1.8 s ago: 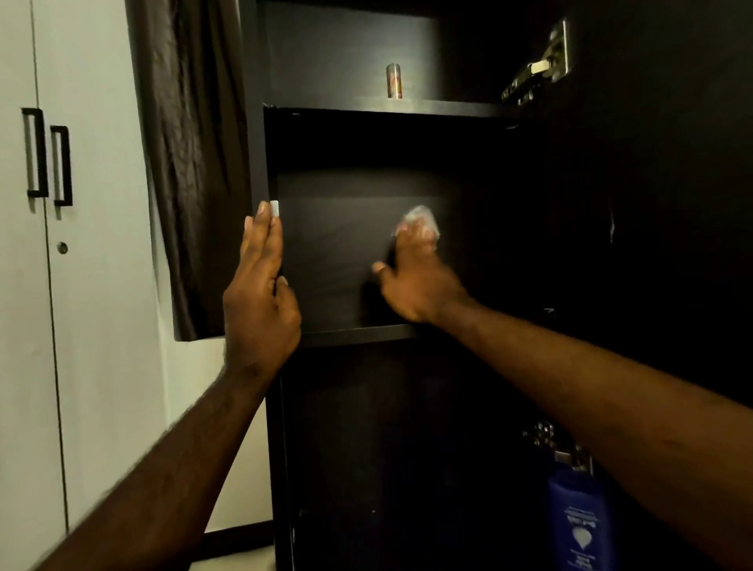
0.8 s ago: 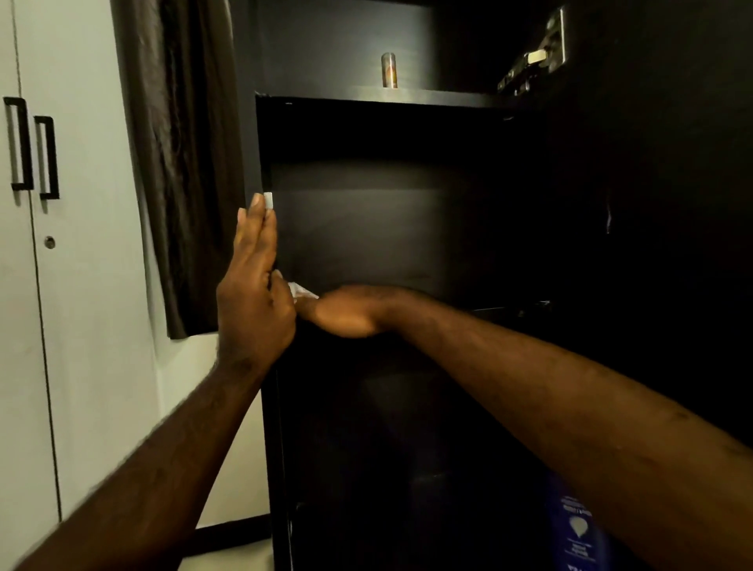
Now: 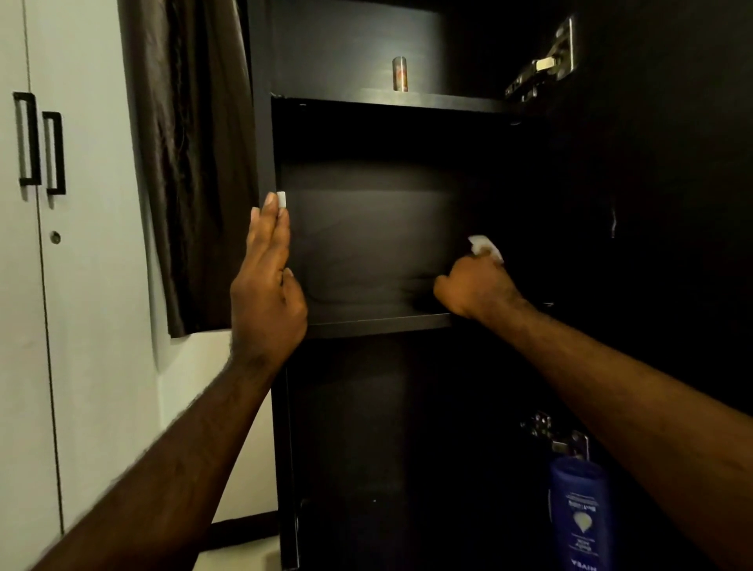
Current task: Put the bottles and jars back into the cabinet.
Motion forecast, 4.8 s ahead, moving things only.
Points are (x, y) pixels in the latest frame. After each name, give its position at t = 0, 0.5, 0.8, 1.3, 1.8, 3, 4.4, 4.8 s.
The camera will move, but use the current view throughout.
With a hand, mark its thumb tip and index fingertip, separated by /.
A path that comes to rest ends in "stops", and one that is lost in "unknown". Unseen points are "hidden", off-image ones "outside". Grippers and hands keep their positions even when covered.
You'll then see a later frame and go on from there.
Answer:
white tissue wipe: (485, 247) (393, 295) (437, 265) (502, 254) (403, 304) (251, 148) (305, 321) (417, 299)
left hand: (279, 270)/(273, 205) (279, 269)/(271, 204) (279, 272)/(273, 206) (278, 272)/(272, 205) (273, 274)/(271, 206) (278, 271)/(258, 202) (315, 410)/(286, 340) (343, 389)/(319, 326)
right hand: (442, 279)/(457, 273) (396, 292)/(424, 324) (444, 260)/(461, 288) (449, 272)/(464, 282) (402, 300)/(412, 286) (260, 160)/(250, 157) (319, 350)/(305, 332) (422, 315)/(422, 312)

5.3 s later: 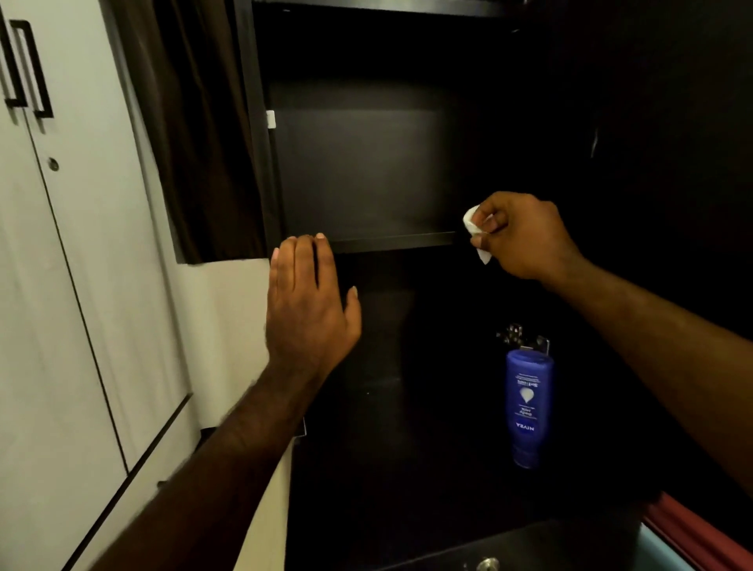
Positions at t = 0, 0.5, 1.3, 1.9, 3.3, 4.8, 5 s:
white tissue wipe: (476, 232) (413, 335) (414, 476) (435, 476) stops
peach oval bottle: hidden hidden hidden hidden (539, 321) (404, 194) (405, 193)
left hand: (349, 286)/(313, 237) (387, 391)/(369, 332) (388, 495)/(382, 424) (387, 455)/(398, 413) (515, 314)/(527, 302) (402, 218)/(395, 195) (403, 218)/(385, 193)
right hand: (476, 240)/(476, 224) (436, 339)/(410, 333) (439, 504)/(407, 452) (529, 467)/(507, 444) (557, 326)/(563, 300) (415, 205)/(416, 183) (412, 211)/(421, 181)

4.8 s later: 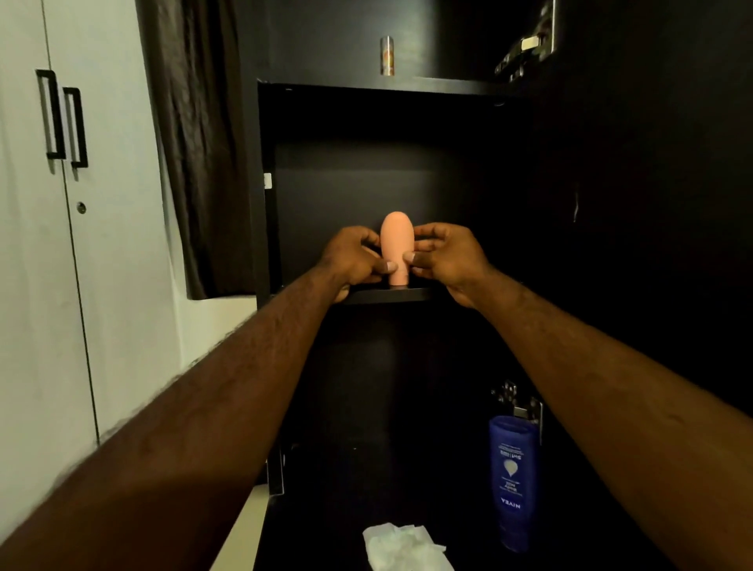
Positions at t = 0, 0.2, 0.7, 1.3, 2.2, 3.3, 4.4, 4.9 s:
white tissue wipe: (405, 550) (405, 550) (405, 550) (405, 550) (385, 558) outside (388, 462) (519, 463)
blue Nivea lotion bottle: (513, 480) (513, 480) (513, 480) (515, 471) (245, 512) (239, 499) (233, 492) (239, 494)
left hand: (393, 272)/(387, 249) (394, 272)/(378, 247) (393, 260)/(362, 217) (505, 515)/(487, 442) (269, 547)/(249, 494) (266, 519)/(248, 477) (264, 515)/(235, 472) (268, 519)/(234, 474)
right hand: (407, 260)/(409, 238) (403, 265)/(414, 236) (461, 250)/(484, 213) (506, 491)/(533, 427) outside/(369, 520) outside (365, 500)/(358, 482) (470, 487)/(468, 466)

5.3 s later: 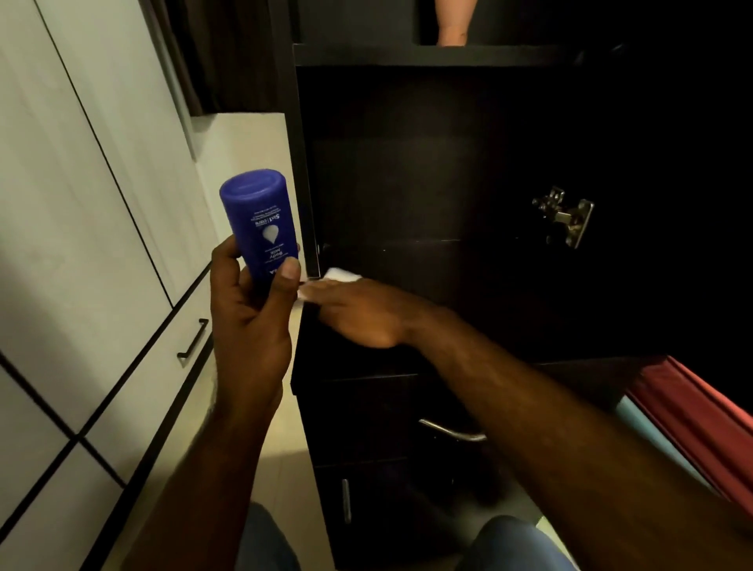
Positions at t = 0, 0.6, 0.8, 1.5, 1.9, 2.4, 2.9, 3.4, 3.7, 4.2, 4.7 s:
white tissue wipe: (334, 279) (377, 248) (502, 250) hidden hidden hidden (519, 258) (359, 277) (336, 242) (330, 243) (327, 244)
blue Nivea lotion bottle: (264, 233) (283, 237) (294, 241) (311, 242) (314, 244) (320, 248) (313, 250) (282, 245) (275, 245) (280, 228) (306, 240)
left hand: (287, 261)/(251, 226) (316, 255)/(283, 224) (324, 262)/(295, 230) (338, 266)/(306, 233) (337, 265)/(307, 238) (341, 274)/(314, 240) (338, 274)/(310, 241) (307, 268)/(276, 236) (300, 266)/(267, 238) (306, 254)/(280, 228) (322, 266)/(302, 240)
right hand: (313, 309)/(301, 308) (367, 269)/(355, 259) (450, 256)/(466, 252) (370, 249)/(373, 243) (468, 244)/(486, 239) (507, 268)/(513, 272) (511, 284)/(513, 269) (381, 303)/(349, 287) (338, 271)/(327, 256) (329, 247)/(329, 235) (326, 243)/(324, 235)

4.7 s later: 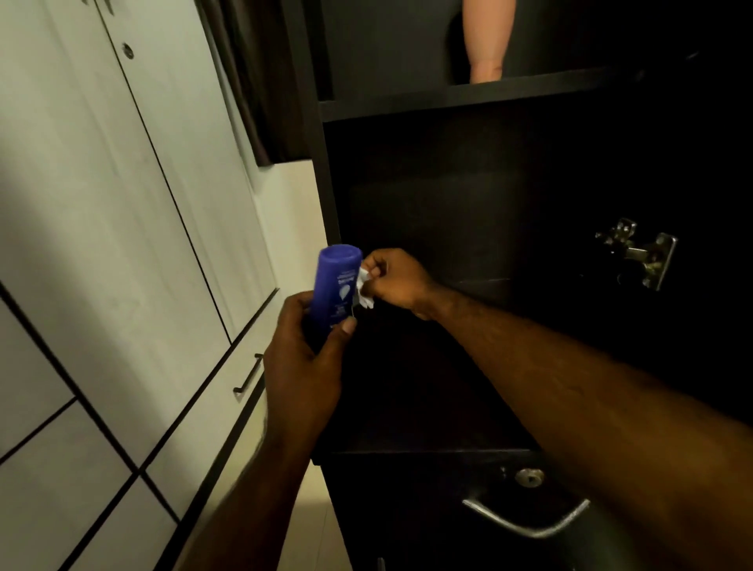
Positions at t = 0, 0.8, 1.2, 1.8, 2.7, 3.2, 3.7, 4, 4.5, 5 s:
white tissue wipe: (366, 288) (371, 314) (365, 293) (361, 273) (363, 292) (360, 219) (338, 185) (341, 176) (334, 150) (354, 214)
blue Nivea lotion bottle: (335, 293) (340, 294) (335, 292) (325, 297) (319, 289) stops
right hand: (364, 289)/(361, 281) (361, 300)/(357, 294) (358, 284)/(354, 278) (360, 270)/(356, 258) (358, 279)/(357, 279) (355, 218)/(353, 209) (339, 233)/(340, 192) (330, 196)/(337, 167) (327, 191)/(336, 149) (353, 212)/(356, 199)

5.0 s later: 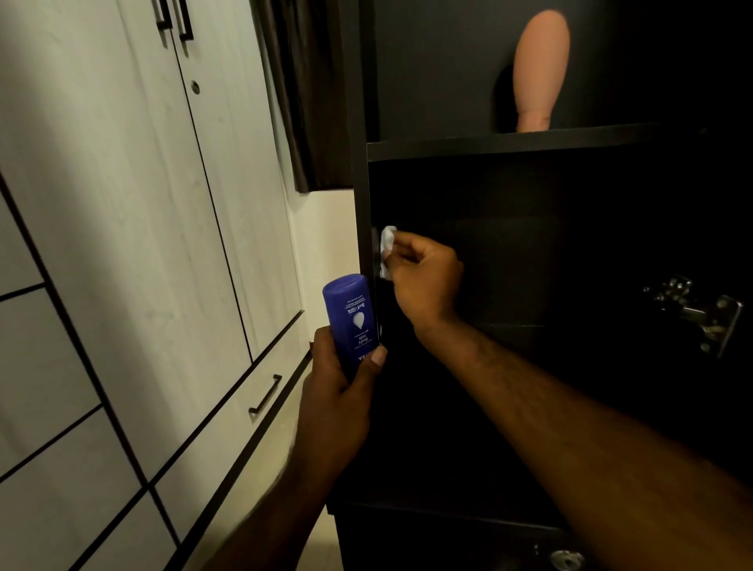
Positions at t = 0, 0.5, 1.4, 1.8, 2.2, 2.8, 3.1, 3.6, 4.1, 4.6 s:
white tissue wipe: (387, 248) (428, 177) (468, 177) (652, 187) (404, 221) (641, 234) (440, 221) (599, 228) (403, 254) (583, 295)
blue Nivea lotion bottle: (353, 323) (372, 327) (389, 333) (387, 330) (385, 329) stops
left hand: (378, 348)/(357, 321) (393, 358)/(376, 327) (407, 371)/(389, 323) (407, 370)/(391, 326) (407, 365)/(389, 324) (407, 364)/(381, 318) (407, 363)/(385, 323) (407, 365)/(381, 320) stops
right hand: (387, 246)/(390, 233) (397, 237)/(418, 183) (438, 234)/(455, 188) (570, 211)/(636, 192) (391, 281)/(396, 228) (556, 237)/(623, 233) (415, 275)/(425, 226) (522, 241)/(586, 230) (401, 307)/(393, 259) (503, 287)/(579, 289)

